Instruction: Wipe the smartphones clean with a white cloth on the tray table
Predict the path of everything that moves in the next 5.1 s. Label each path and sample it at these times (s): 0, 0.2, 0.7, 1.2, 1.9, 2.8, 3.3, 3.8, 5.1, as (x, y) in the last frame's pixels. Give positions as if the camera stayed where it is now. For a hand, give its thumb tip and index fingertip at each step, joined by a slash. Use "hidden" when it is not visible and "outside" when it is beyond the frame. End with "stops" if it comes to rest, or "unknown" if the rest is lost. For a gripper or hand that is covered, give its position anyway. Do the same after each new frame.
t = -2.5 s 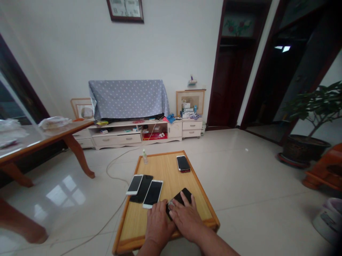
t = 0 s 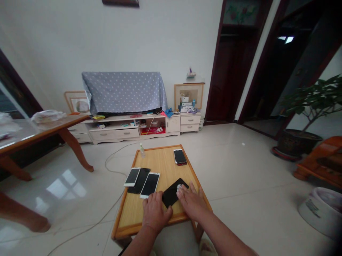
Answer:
small white cloth: (180, 188) (170, 201) (175, 196) (172, 195) (176, 186) (176, 180) stops
right hand: (179, 194)/(177, 189) (173, 203)/(170, 198) (177, 200)/(174, 196) (174, 199)/(171, 196) (174, 191)/(173, 188) (174, 186)/(173, 183) (177, 184)/(176, 180) (175, 186)/(173, 182) (176, 188)/(173, 182)

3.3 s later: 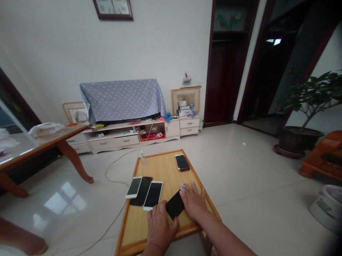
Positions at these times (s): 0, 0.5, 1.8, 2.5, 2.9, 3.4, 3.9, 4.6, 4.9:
small white cloth: (183, 187) (181, 188) (181, 189) (176, 199) (184, 191) (189, 193) (187, 194) (181, 197) (190, 193)
right hand: (181, 193)/(180, 188) (179, 195)/(177, 191) (180, 197)/(177, 190) (177, 207)/(173, 198) (184, 200)/(181, 194) (189, 200)/(187, 194) (186, 201)/(184, 196) (183, 205)/(180, 198) (195, 195)/(191, 195)

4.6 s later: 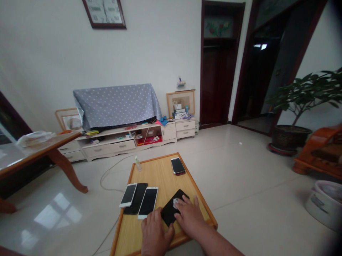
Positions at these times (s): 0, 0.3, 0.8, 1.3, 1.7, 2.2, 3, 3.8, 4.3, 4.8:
small white cloth: (176, 203) (185, 199) (190, 195) (192, 191) (194, 186) (197, 180) (199, 177) stops
black smartphone: (173, 208) (175, 206) (178, 202) (178, 193) (178, 170) (181, 161) stops
left hand: (167, 225)/(163, 211) (168, 223)/(164, 209) (176, 216)/(169, 207) (180, 202)/(172, 205) (182, 175)/(178, 185) (185, 163)/(177, 167) (188, 163)/(176, 166) (185, 166)/(177, 164) (186, 167)/(178, 163) (188, 164)/(179, 163)
right hand: (178, 212)/(174, 205) (190, 200)/(186, 200) (195, 193)/(192, 192) (197, 188)/(193, 188) (198, 182)/(195, 183) (201, 176)/(198, 178) (204, 173)/(201, 174) stops

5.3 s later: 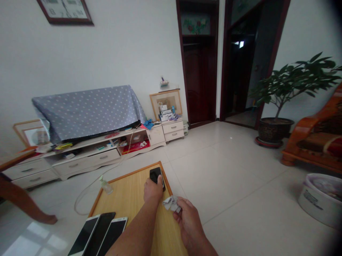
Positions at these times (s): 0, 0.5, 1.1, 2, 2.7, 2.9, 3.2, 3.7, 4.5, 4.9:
small white cloth: (172, 204) (169, 206) (168, 206) (167, 207) (149, 238) (142, 254) outside outside (142, 254) (150, 245)
white smartphone: (112, 236) (112, 236) (112, 236) (112, 236) (112, 236) (116, 244) (117, 245) (127, 241) (118, 232) (136, 236)
left hand: (159, 177)/(152, 181) (155, 183)/(150, 183) (162, 186)/(151, 182) (161, 187)/(151, 182) (117, 247)/(112, 234) outside outside outside outside outside
right hand: (177, 200)/(175, 198) (174, 202)/(173, 200) (174, 201)/(173, 200) (173, 202)/(171, 201) (152, 232)/(155, 227) (145, 245)/(148, 239) (139, 255)/(142, 252) (141, 252)/(143, 249) (146, 245)/(147, 244) (153, 238)/(154, 233)

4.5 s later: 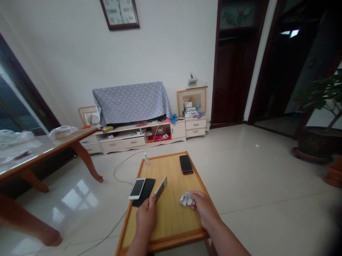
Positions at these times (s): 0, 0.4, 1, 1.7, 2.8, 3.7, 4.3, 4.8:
small white cloth: (186, 199) (192, 197) (194, 196) (183, 204) (176, 204) (176, 203) (163, 214) (163, 209)
white smartphone: (160, 190) (171, 196) (178, 203) (176, 203) (177, 203) (176, 202) stops
left hand: (155, 196)/(157, 206) (168, 205)/(167, 200) (175, 219)/(169, 201) (169, 220)/(163, 203) (167, 221)/(160, 205) (165, 220)/(159, 205) (160, 221)/(159, 206) (161, 218)/(159, 206)
right hand: (190, 195)/(189, 196) (195, 192)/(193, 192) (197, 193)/(196, 192) (188, 199)/(185, 198) (175, 210)/(173, 203) (171, 213)/(172, 205) (163, 220)/(163, 212) (162, 214)/(162, 209)

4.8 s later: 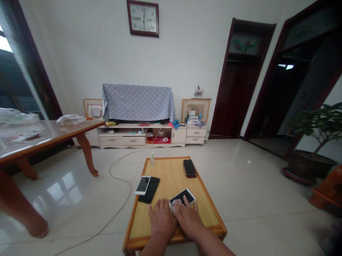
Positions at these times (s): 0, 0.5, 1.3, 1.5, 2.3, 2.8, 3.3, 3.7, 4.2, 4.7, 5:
small white cloth: (176, 203) (179, 200) (174, 201) (183, 193) (174, 201) (174, 200) (177, 202) (179, 205) (186, 204) (192, 198) (186, 205)
right hand: (176, 207)/(173, 204) (177, 205)/(174, 201) (174, 206)/(170, 201) (182, 197)/(180, 193) (177, 204)/(173, 197) (177, 204)/(172, 197) (180, 208)/(174, 200) (182, 211)/(176, 203) (188, 211)/(184, 202) (191, 205)/(188, 199) (188, 210)/(183, 206)

